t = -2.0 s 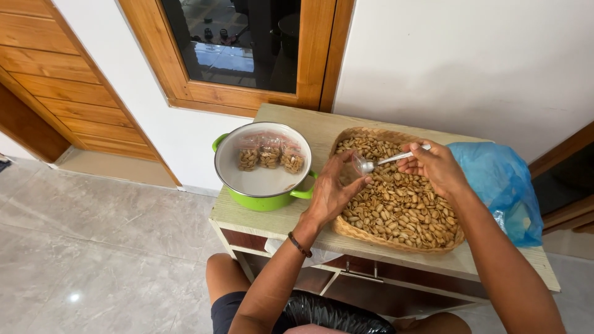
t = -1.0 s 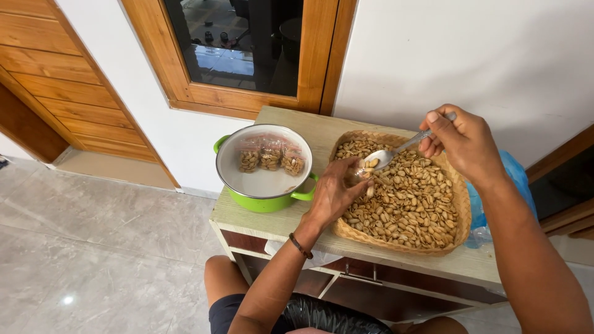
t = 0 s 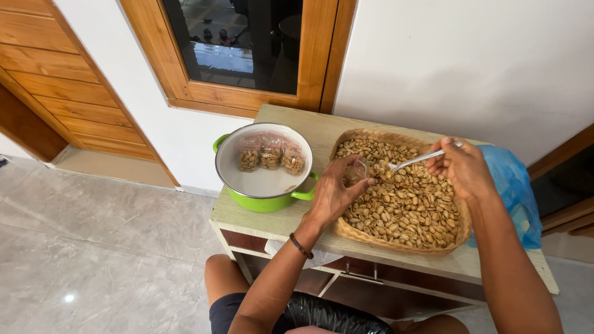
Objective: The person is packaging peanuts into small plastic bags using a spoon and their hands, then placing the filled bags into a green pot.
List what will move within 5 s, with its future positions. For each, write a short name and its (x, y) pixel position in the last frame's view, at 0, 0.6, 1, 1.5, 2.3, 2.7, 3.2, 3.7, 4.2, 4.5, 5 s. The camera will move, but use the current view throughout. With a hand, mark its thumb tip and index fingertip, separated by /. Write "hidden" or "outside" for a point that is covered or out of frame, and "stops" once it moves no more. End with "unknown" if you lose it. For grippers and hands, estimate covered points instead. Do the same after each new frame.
metal spoon: (414, 161) (414, 144) (419, 141) (385, 182) stops
small clear zip bag: (355, 173) (359, 173) (358, 172) (361, 184) (380, 184) (369, 173) (369, 171) (370, 174) (373, 181) stops
left hand: (372, 182)/(358, 157) (371, 184)/(360, 160) (371, 183)/(357, 159) (365, 178)/(373, 164) (347, 151)/(361, 150) (380, 182)/(379, 161) (377, 175)/(374, 161) (371, 169)/(370, 165) stops
right hand: (444, 137)/(434, 148) (440, 113)/(431, 127) (444, 118)/(436, 130) (436, 169)/(435, 153) (391, 172)/(391, 172) (377, 167)/(379, 167) (377, 167)/(376, 167) (376, 173)/(374, 166) (377, 174)/(376, 175) stops

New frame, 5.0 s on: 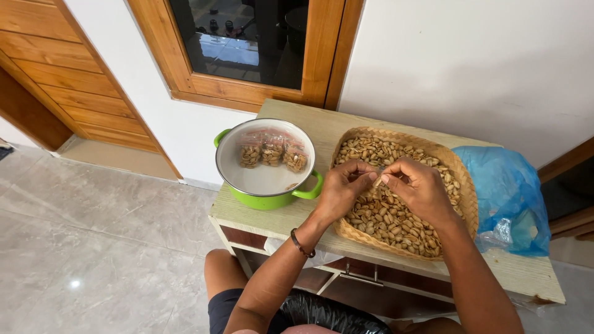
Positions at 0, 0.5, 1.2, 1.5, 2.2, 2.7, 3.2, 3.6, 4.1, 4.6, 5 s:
small clear zip bag: (378, 180) (302, 150) (273, 156) stops
bunch of empty clear zip bags: (496, 236) (496, 236) (496, 236) (496, 236) (496, 236) (496, 236) (503, 232) (526, 232) (521, 238) (451, 216) (404, 218)
left hand: (376, 173)/(376, 169) (310, 140)/(311, 133) (273, 151)/(275, 149) (267, 152)/(272, 145) (366, 223)/(371, 212) (376, 232)/(377, 227) (374, 231)/(376, 227) (376, 237)/(384, 217) (375, 236)/(377, 223) (402, 244)/(398, 214) (395, 216)/(398, 192)
right hand: (384, 174)/(383, 176) (394, 169)/(390, 159) (390, 167)/(387, 158) (391, 168)/(387, 158) (526, 224)/(514, 216) (485, 231)/(487, 216) (501, 225)/(502, 227) (545, 236)/(545, 239) (540, 244)/(543, 241) (469, 207)/(468, 208) (406, 202)/(406, 202)

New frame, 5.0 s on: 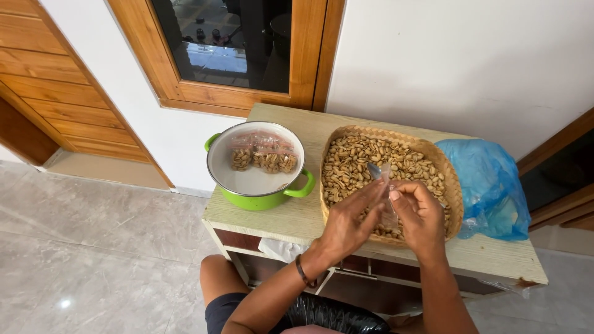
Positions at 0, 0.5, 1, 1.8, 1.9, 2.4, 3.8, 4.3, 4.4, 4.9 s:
small clear zip bag: hidden (367, 182) (362, 186) (358, 195) (361, 196) (318, 190) (365, 160) (361, 163) stops
bunch of empty clear zip bags: (387, 197) (434, 208) (377, 200) (390, 192) (421, 189) (479, 216) (475, 203) stops
left hand: (383, 204)/(385, 182) (360, 179)/(363, 172) (362, 180)/(364, 166) (352, 192)/(348, 181) (344, 188)/(341, 179) (324, 178)/(326, 167) (363, 159)/(359, 150) (361, 156)/(356, 151) stops
right hand: (393, 192)/(394, 192) (454, 207)/(449, 210) (382, 197)/(381, 196) (400, 192)/(399, 190) (433, 197)/(434, 195) (486, 222)/(498, 209) (366, 156)/(368, 131) (368, 166)/(366, 147) (369, 165)/(367, 146) (372, 163)/(370, 152)

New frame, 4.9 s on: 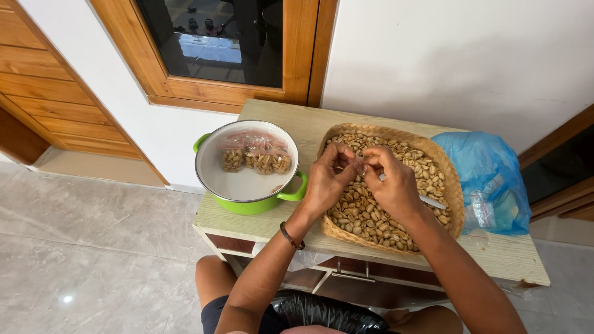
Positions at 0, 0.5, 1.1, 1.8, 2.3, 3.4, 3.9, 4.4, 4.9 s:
metal spoon: (429, 200) (429, 200) (429, 200) (400, 188) (417, 172) (412, 170) (398, 179) (401, 185) (430, 159)
small clear zip bag: (360, 169) (361, 172) (362, 171) (353, 166) (350, 163) (350, 164) (351, 162) (351, 165) (355, 170)
left hand: (357, 163)/(352, 157) (366, 180)/(370, 151) (370, 179)/(370, 151) (363, 176)/(355, 148) (361, 176)/(348, 143) (363, 174)/(350, 140) (364, 174)/(350, 141) (362, 178)/(350, 146) (366, 181)/(356, 146)
right hand: (369, 166)/(366, 154) (374, 164)/(363, 164) (377, 165)/(368, 164) (422, 202)/(425, 201) (448, 160)/(447, 160) (448, 158)/(433, 160) (426, 166)/(413, 169) (425, 170)/(415, 174) (472, 138)/(461, 146)

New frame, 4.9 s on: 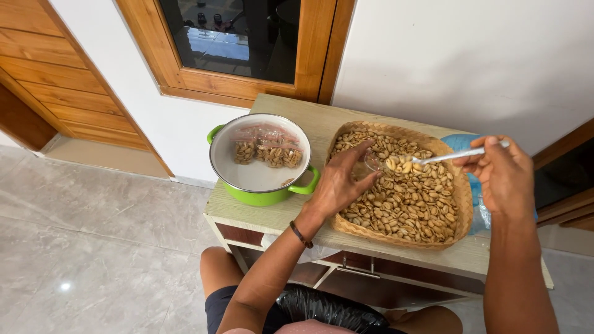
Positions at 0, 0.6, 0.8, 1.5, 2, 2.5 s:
metal spoon: (444, 157) (423, 138) (428, 140) (408, 159) (423, 143) (415, 190)
right hand: (486, 137)/(475, 146) (451, 113)/(440, 124) (466, 121)/(453, 128) (438, 143)/(426, 146) (460, 130)/(448, 133) (456, 168)/(463, 152)

